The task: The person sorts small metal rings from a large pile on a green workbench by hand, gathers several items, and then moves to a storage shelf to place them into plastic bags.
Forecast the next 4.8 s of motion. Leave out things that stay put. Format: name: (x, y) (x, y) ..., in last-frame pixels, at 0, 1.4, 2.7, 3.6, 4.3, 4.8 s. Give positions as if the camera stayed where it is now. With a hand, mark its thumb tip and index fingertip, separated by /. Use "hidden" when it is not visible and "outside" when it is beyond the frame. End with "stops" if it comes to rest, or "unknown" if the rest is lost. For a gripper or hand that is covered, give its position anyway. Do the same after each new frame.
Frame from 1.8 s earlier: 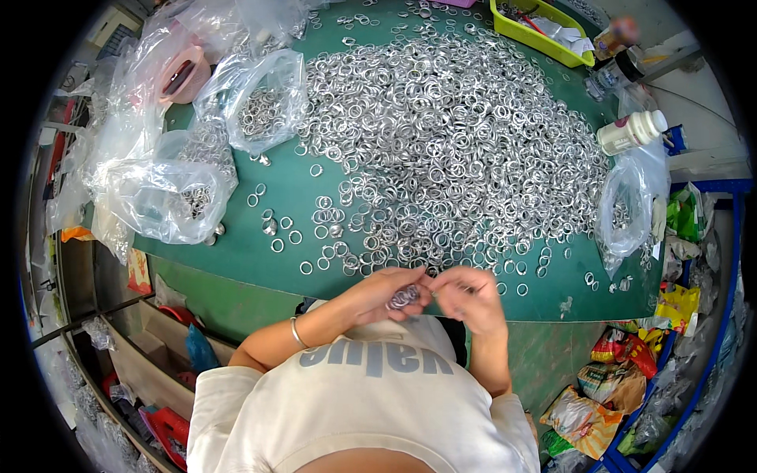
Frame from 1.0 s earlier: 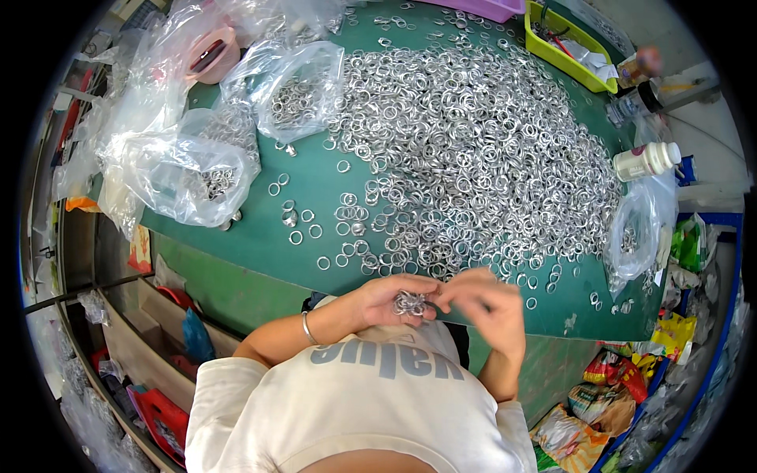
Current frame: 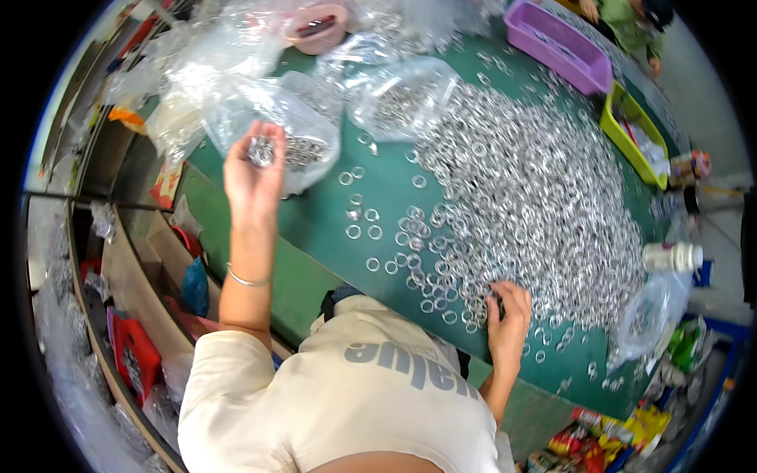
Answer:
left hand: (244, 140)/(258, 127) (457, 272)/(460, 267) (469, 268)/(477, 263) (456, 290)/(457, 281) (450, 298)/(457, 286) (444, 282)/(445, 277)
right hand: (493, 300)/(498, 286) (535, 306)/(531, 304) (513, 308)/(512, 310) (534, 301)/(532, 318) (546, 306)/(538, 318) (492, 304)/(494, 300)

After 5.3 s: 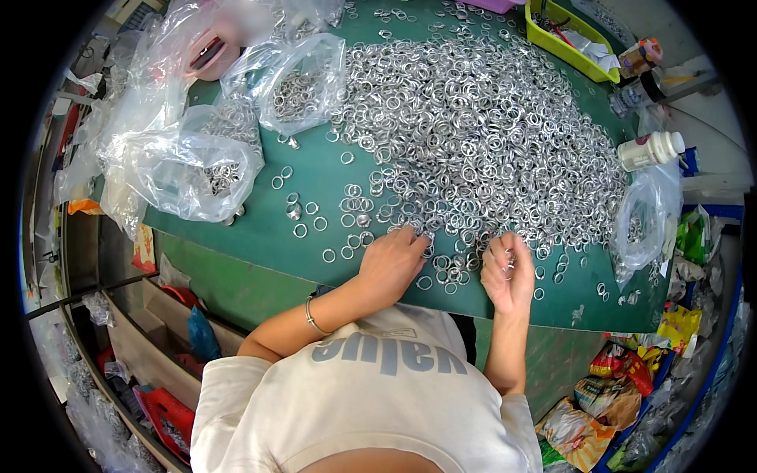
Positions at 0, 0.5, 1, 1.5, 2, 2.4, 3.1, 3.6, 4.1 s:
handful of silver metal rings: hidden (407, 242) (398, 244) (388, 251) (416, 286) (398, 293) hidden hidden (380, 257)
small bunch of silver rings: (510, 263) (497, 259) (510, 259) (471, 275) (424, 291) hidden hidden hidden hidden
left hand: (420, 260)/(425, 244) (424, 248)/(422, 243) (397, 240)/(408, 234) (395, 235)/(414, 230) (416, 259)/(432, 273) (414, 263)/(425, 278) (400, 232)/(399, 223) (400, 233)/(395, 226) (390, 232)/(402, 249)
right hand: (508, 245)/(502, 248) (477, 252)/(474, 254) (506, 231)/(499, 241) (430, 242)/(437, 244) (410, 296)/(408, 288) (422, 290)/(420, 284) (417, 246)/(425, 245) (489, 260)/(488, 251) (480, 269)/(481, 260)

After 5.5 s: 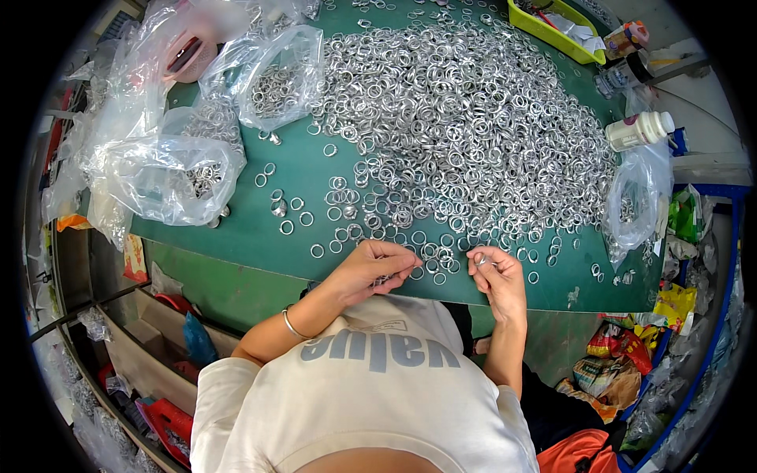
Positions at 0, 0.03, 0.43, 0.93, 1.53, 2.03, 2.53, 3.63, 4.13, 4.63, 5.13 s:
handful of silver metal rings: (381, 280) (381, 280) (402, 268) hidden hidden (377, 252) (368, 266) (384, 262) (383, 267) (394, 271) (418, 282)
small bunch of silver rings: (484, 261) (484, 261) hidden hidden hidden hidden (479, 277) hidden hidden hidden hidden
left hand: (411, 258)/(416, 266) (411, 259)/(416, 266) (422, 264)/(425, 254) (421, 256)/(423, 247) (424, 264)/(430, 256) (385, 225)/(378, 247) (393, 267)/(395, 261) (395, 234)/(412, 252) (399, 231)/(398, 258) (414, 246)/(425, 256) (430, 251)/(442, 264)
right hand: (478, 254)/(470, 252) (478, 253)/(471, 251) (454, 263)/(463, 259) (451, 261)/(459, 259) (446, 263)/(450, 257) (448, 255)/(451, 253) (484, 247)/(475, 249) (504, 246)/(510, 244) (567, 269)/(574, 270) (543, 277)/(551, 272) (522, 258)/(531, 253)

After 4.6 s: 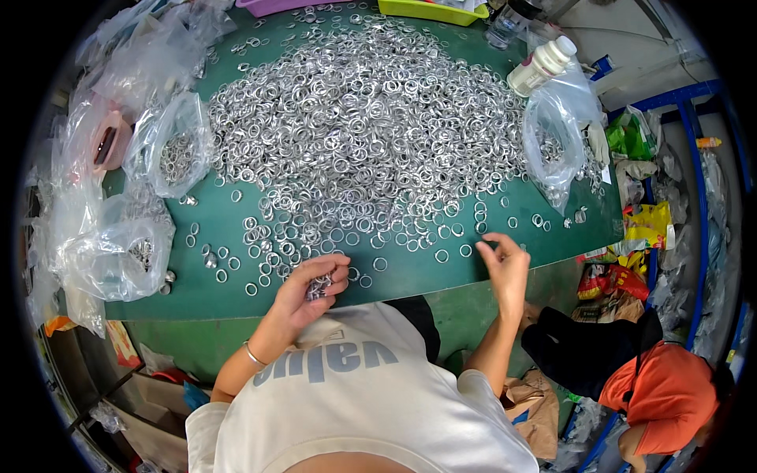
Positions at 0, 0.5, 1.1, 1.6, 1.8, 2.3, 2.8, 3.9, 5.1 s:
handful of silver metal rings: (318, 287) (345, 291) (354, 278) (344, 259) (325, 262) (136, 265) hidden hidden hidden
left hand: (330, 259)/(343, 265) (347, 258)/(362, 268) (352, 246)/(383, 245) (330, 231)/(355, 220) (316, 233)/(328, 232) (120, 271)/(124, 255) (119, 268)/(110, 253) (247, 234)/(243, 221) (481, 277)/(487, 269)
right hand: (480, 246)/(488, 239) (452, 235)/(459, 227) (455, 228)/(433, 227) (401, 247)/(369, 239) (402, 229)/(383, 228) (368, 231)/(359, 236) (459, 236)/(460, 231) (577, 244)/(581, 240) (557, 261)/(547, 260)

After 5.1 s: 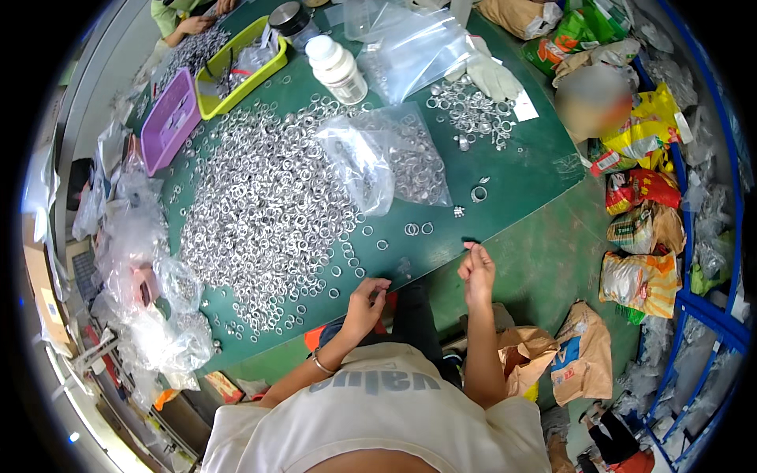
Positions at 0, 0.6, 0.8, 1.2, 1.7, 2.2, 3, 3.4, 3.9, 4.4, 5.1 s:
single metal ring: (484, 180) (486, 179) hidden hidden hidden (634, 386) hidden hidden hidden hidden hidden
small silver metal piece: hidden hidden hidden hidden (541, 294) (635, 354) (663, 373) (669, 377) (671, 388) (685, 396) (680, 408)
left hand: (383, 290)/(388, 282) (391, 292)/(396, 284) (397, 290)/(402, 282) (420, 273)/(425, 267) (536, 304)/(546, 292) (639, 347)/(634, 353) (674, 341)/(673, 344) (670, 378)/(666, 379) (673, 386)/(669, 387) (688, 395)/(685, 393) (682, 406)/(679, 408)
right hand: (478, 242)/(467, 244) (490, 175)/(498, 183) (484, 174)/(492, 179) (467, 171)/(472, 176) (552, 290)/(540, 302) (629, 387)/(641, 365) (665, 369)/(663, 364) (667, 379)/(667, 377) (671, 388)/(672, 388) (684, 396)/(683, 396) (680, 409)/(680, 407)

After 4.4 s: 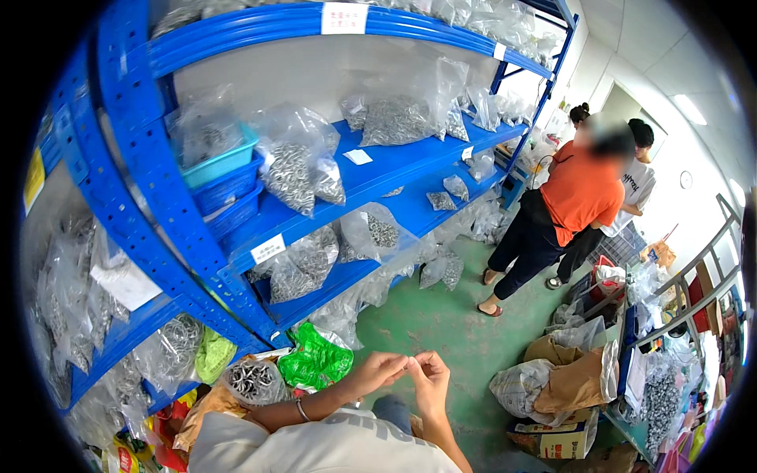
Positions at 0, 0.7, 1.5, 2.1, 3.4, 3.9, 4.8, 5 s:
small silver metal piece: (410, 358) (465, 246) (457, 196) hidden (459, 148) (472, 144) (470, 154) (469, 155)
left hand: (403, 357)/(398, 376) (461, 242)/(467, 256) (453, 195)/(455, 195) (446, 168)/(448, 172) (461, 146)/(457, 149) (472, 144)/(470, 143) (472, 155)/(468, 155) (470, 154)/(468, 158)
right hand: (410, 360)/(412, 362) (467, 250)/(464, 248) (482, 195)/(475, 195) (476, 168)/(473, 168) (462, 105)/(457, 104) (468, 106)/(463, 104) (472, 155)/(469, 153) (472, 156)/(469, 153)

